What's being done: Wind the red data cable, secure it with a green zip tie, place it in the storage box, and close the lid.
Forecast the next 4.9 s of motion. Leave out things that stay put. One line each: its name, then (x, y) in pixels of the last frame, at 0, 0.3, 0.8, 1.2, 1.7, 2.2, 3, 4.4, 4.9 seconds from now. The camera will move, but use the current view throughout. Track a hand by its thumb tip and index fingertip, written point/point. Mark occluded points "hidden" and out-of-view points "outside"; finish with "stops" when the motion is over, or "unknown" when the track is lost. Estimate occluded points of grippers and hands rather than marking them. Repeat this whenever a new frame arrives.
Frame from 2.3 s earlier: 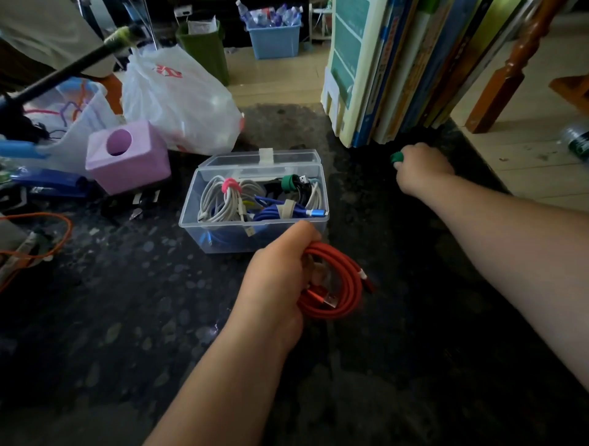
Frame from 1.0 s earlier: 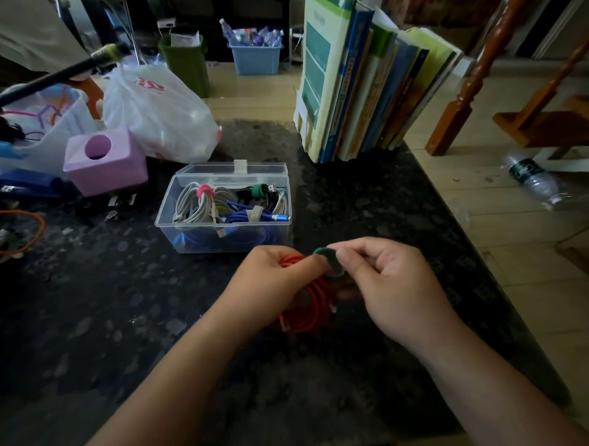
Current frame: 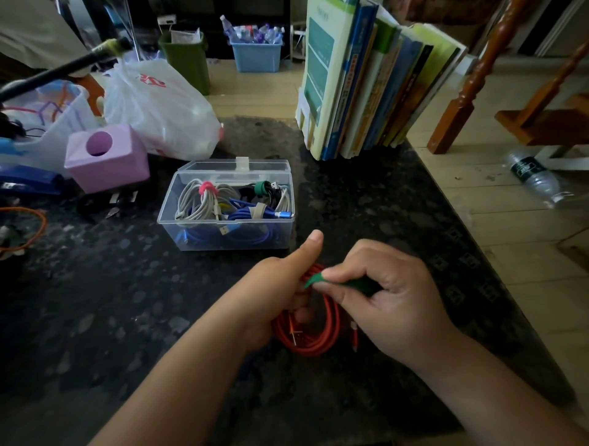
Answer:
coiled red data cable: (308, 315) (305, 324) (319, 318) (315, 304) (313, 289) (316, 276) (305, 275) (322, 291) (311, 311)
green cable tie strap: (324, 280) (334, 295) (345, 298) (344, 274) (333, 255) (336, 246) (309, 246) (340, 255) (330, 275)
left hand: (329, 232)/(304, 284) (344, 247)/(324, 301) (334, 321)/(332, 308) (331, 300)/(307, 289) (331, 276)/(345, 270) (334, 265)/(331, 250) (313, 249)/(315, 242) (325, 268)/(330, 266) (315, 282)/(322, 287)
right hand: (319, 280)/(324, 276) (313, 302)/(321, 295) (343, 285)/(327, 289) (346, 263)/(341, 252) (335, 268)/(319, 268) (325, 288)/(313, 261) (304, 302)/(324, 267) (345, 250)/(366, 227) (332, 259)/(336, 252)

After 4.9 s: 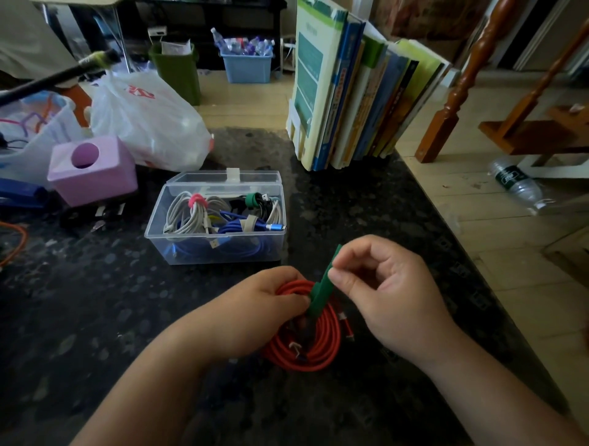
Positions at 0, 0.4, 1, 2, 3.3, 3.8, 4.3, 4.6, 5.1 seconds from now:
coiled red data cable: (305, 326) (315, 334) (318, 316) (270, 284) (216, 217) (271, 272) stops
green cable tie strap: (323, 288) (336, 289) (333, 291) (290, 270) hidden (295, 258) stops
clear plastic storage box with lid: (218, 223) (218, 223) (218, 223) (218, 223) (218, 223) (228, 222) (272, 278) (271, 279) (262, 282)
left hand: (308, 296)/(315, 301) (325, 293)/(331, 304) (320, 281)/(331, 261) (281, 273)/(284, 246) (218, 207)/(214, 225) (171, 194)/(188, 190) (201, 243)/(197, 230) (197, 220)/(227, 235) (186, 219)/(216, 206)
right hand: (325, 273)/(328, 267) (338, 269)/(346, 254) (319, 283)/(302, 291) (290, 255)/(284, 245) (240, 204)/(249, 205) (284, 165)/(280, 187) (337, 226)/(307, 233) (344, 199)/(312, 218) (333, 220)/(295, 216)

